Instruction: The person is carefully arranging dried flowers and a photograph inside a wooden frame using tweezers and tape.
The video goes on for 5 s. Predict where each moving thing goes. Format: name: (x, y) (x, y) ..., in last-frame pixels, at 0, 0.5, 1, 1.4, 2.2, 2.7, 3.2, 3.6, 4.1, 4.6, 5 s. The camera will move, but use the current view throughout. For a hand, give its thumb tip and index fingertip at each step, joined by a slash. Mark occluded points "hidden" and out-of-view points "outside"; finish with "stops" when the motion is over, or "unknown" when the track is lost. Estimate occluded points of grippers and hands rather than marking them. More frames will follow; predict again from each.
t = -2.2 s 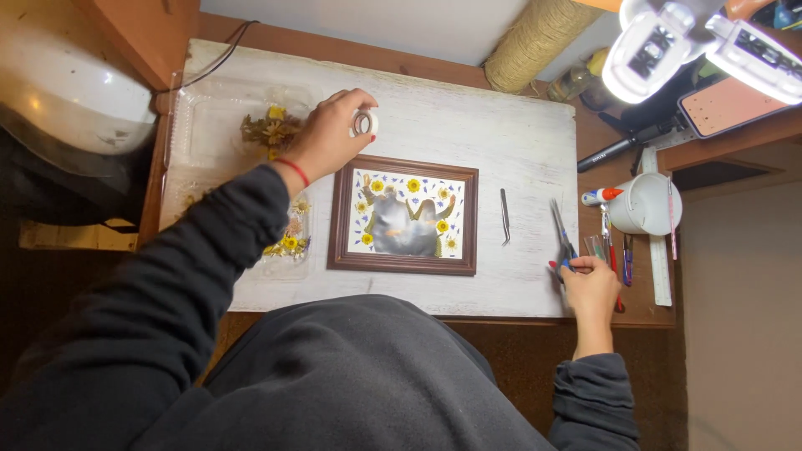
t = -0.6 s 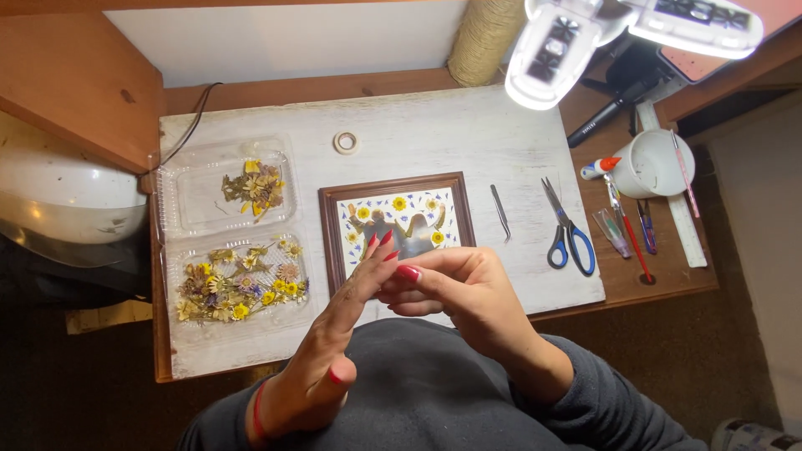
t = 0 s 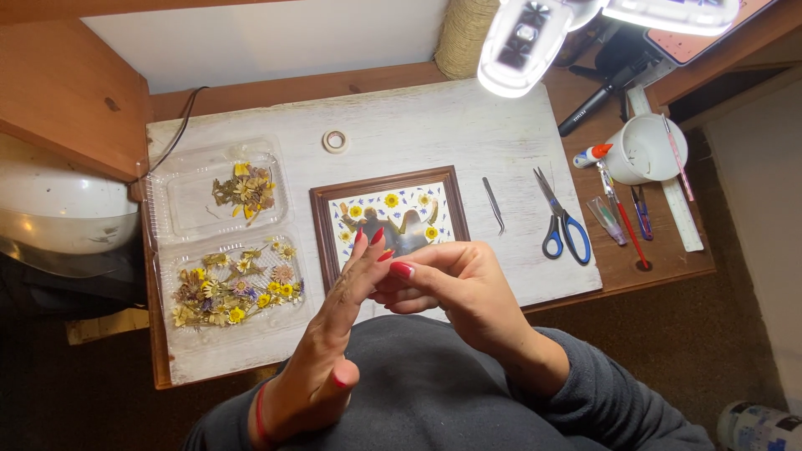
metal tweezers: (494, 204) (494, 204) (494, 204) (494, 204) (494, 204) (494, 204) (494, 204) (494, 204) (491, 200) (482, 189) (391, 220)
left hand: (342, 373)/(385, 256) (340, 380)/(383, 253) (311, 360)/(383, 257) (288, 344)/(384, 256) (269, 324)/(378, 252) (276, 312)/(384, 253) (254, 284)/(322, 234) (279, 305)/(296, 250) (314, 319)/(308, 254) (344, 318)/(327, 260) (350, 316)/(328, 259)
right hand: (411, 266)/(390, 269) (412, 265)/(390, 267) (410, 266)/(388, 267) (410, 267)/(387, 264) (395, 269)/(419, 258) (410, 259)/(434, 250) (503, 221)/(519, 218) (504, 230)/(514, 225) (500, 203)/(509, 205) (498, 195)/(514, 180) (401, 228)/(396, 218)

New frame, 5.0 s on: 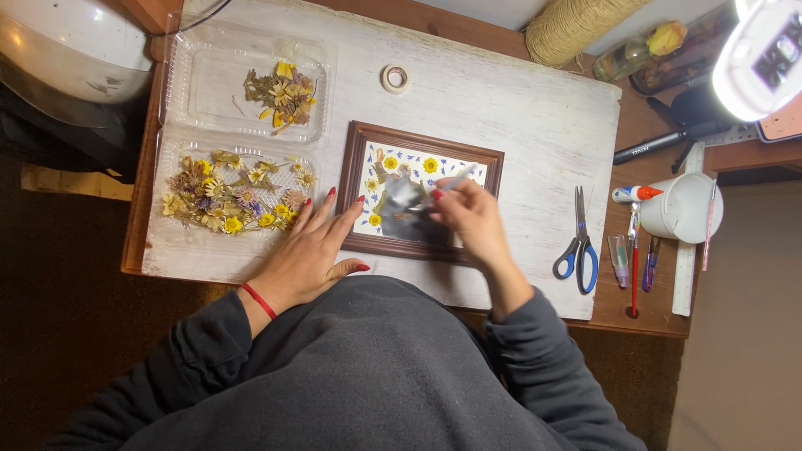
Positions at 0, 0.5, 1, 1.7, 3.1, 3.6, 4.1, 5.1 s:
metal tweezers: (445, 188) (396, 187) (399, 185) (563, 204) (568, 214) (561, 210) (537, 208) (439, 237)
left hand: (366, 269)/(359, 203) (371, 269)/(360, 203) (374, 270)/(363, 201) (365, 266)/(362, 197) (343, 241)/(374, 209) (343, 239)/(374, 209) (302, 197)/(387, 216) (307, 200)/(399, 230)
right hand: (443, 199)/(440, 186) (392, 198)/(398, 196) (392, 198)/(393, 190) (540, 207)/(544, 199) (561, 212)/(556, 211) (559, 207)/(553, 206) (539, 200)/(533, 198) (434, 229)/(436, 221)

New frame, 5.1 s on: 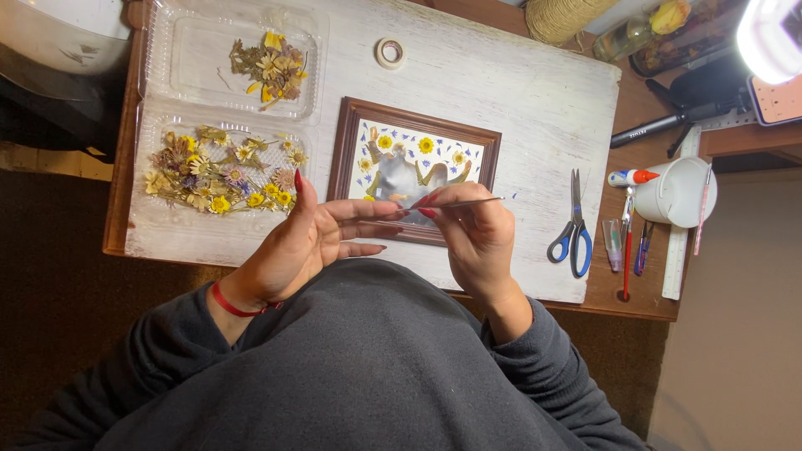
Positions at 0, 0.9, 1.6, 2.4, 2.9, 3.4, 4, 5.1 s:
metal tweezers: (455, 204) (427, 177) (415, 189) (410, 186) stops
left hand: (299, 175)/(394, 210) (315, 194)/(348, 191) (323, 193)/(340, 195) (320, 182)/(352, 190) (329, 189)/(358, 193) stops
right hand: (431, 209)/(434, 201) (408, 182)/(409, 178) (400, 191)/(399, 187) (395, 188)/(395, 181) stops

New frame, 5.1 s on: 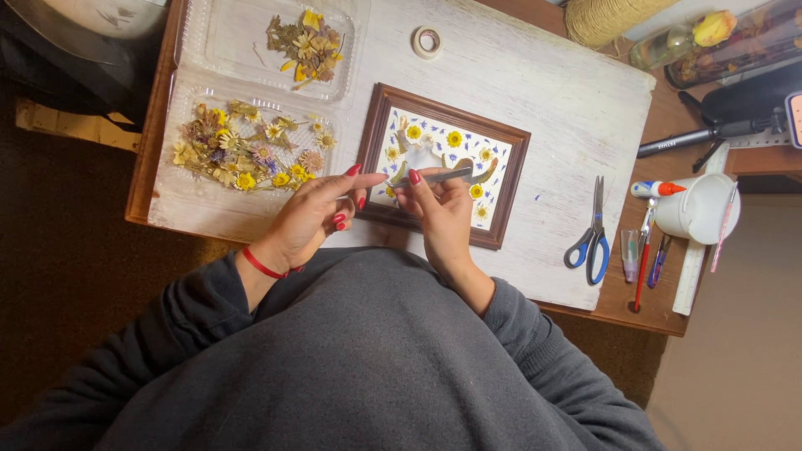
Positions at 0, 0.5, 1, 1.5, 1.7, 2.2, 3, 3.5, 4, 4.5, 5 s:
metal tweezers: (431, 178) (431, 180) (428, 187) (421, 186) (422, 185) (422, 186) (420, 186) (420, 185) (435, 185) (578, 225) (567, 211)
left hand: (350, 176)/(380, 180) (356, 183)/(362, 204) (356, 198)/(360, 187) (367, 214)/(374, 195) (368, 215)/(374, 194) (370, 214)/(377, 191) (372, 217)/(376, 190) (372, 220)/(376, 191) (373, 223)/(377, 193) (363, 221)/(366, 197) (363, 221)/(367, 197)
right hand: (417, 177)/(414, 174) (416, 179)/(416, 180) (414, 185)/(416, 183) (407, 182)/(416, 185) (406, 183)/(414, 185) (406, 182)/(416, 185) (405, 183)/(416, 186) (407, 183)/(417, 184) (411, 181)/(421, 183) (567, 219)/(570, 221) (554, 205)/(559, 210)

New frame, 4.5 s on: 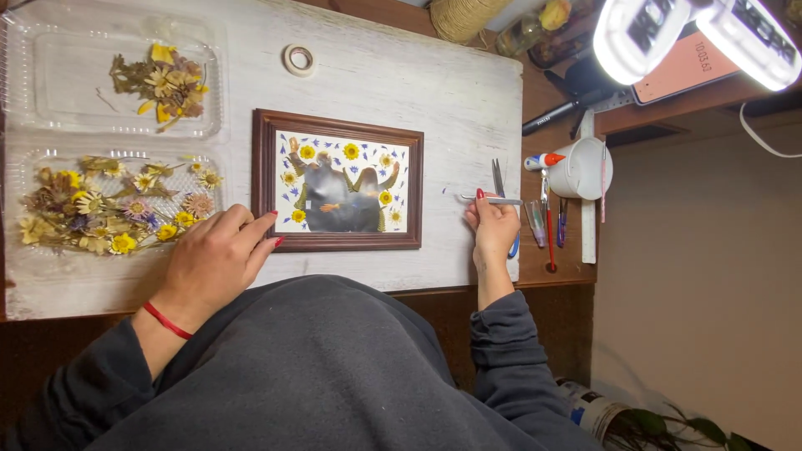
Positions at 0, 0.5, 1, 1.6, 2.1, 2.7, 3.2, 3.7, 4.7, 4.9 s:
metal tweezers: (491, 199) (478, 189) (479, 187) (369, 195) (363, 195) (365, 192) (357, 199) (344, 199) stops
tiny blue petal: (444, 190) (444, 190) (445, 183) (307, 203) (303, 203) (306, 208) hidden hidden (290, 209) (291, 209)
left hand: (275, 244)/(274, 219) (276, 245)/(275, 219) (278, 245)/(276, 220) (298, 208)/(310, 195) (299, 211)/(311, 201) (294, 208)/(311, 202) (254, 212)/(266, 201) (276, 236)/(280, 222) (283, 239)/(287, 215) (286, 239)/(291, 213)
right hand: (480, 196)/(484, 197) (466, 186)/(471, 189) (469, 181)/(473, 186) (356, 194)/(365, 190) (347, 197)/(357, 192) (351, 195)/(358, 187) (345, 197)/(349, 197) (328, 199)/(335, 202) (322, 199)/(327, 204) (322, 199)/(327, 206)

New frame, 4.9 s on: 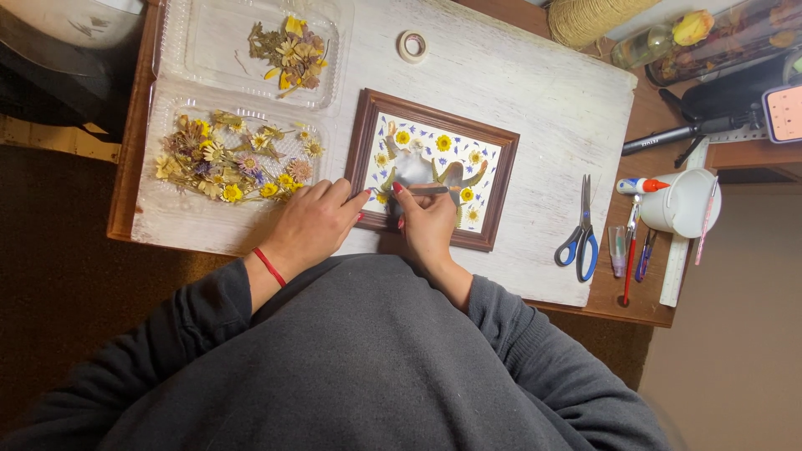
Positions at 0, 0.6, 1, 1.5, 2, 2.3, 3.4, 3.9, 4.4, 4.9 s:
metal tweezers: (412, 189) (411, 189) (411, 190) (435, 190) (405, 202) (409, 193) (429, 185) (413, 178) (408, 179) (406, 179)
left hand: (358, 217)/(367, 194) (365, 223)/(368, 193) (365, 224)/(367, 192) (366, 225)/(368, 191) (350, 224)/(349, 204) (352, 227)/(350, 206) (358, 221)/(358, 209) (355, 220)/(362, 204) stops
right hand: (397, 186)/(399, 194) (399, 186)/(404, 194) (398, 185)/(409, 191) (422, 182)/(426, 187) (390, 233)/(397, 205) (391, 223)/(393, 198) (419, 186)/(408, 180) (408, 179)/(409, 177) (404, 181)/(405, 178) (401, 179)/(403, 177)

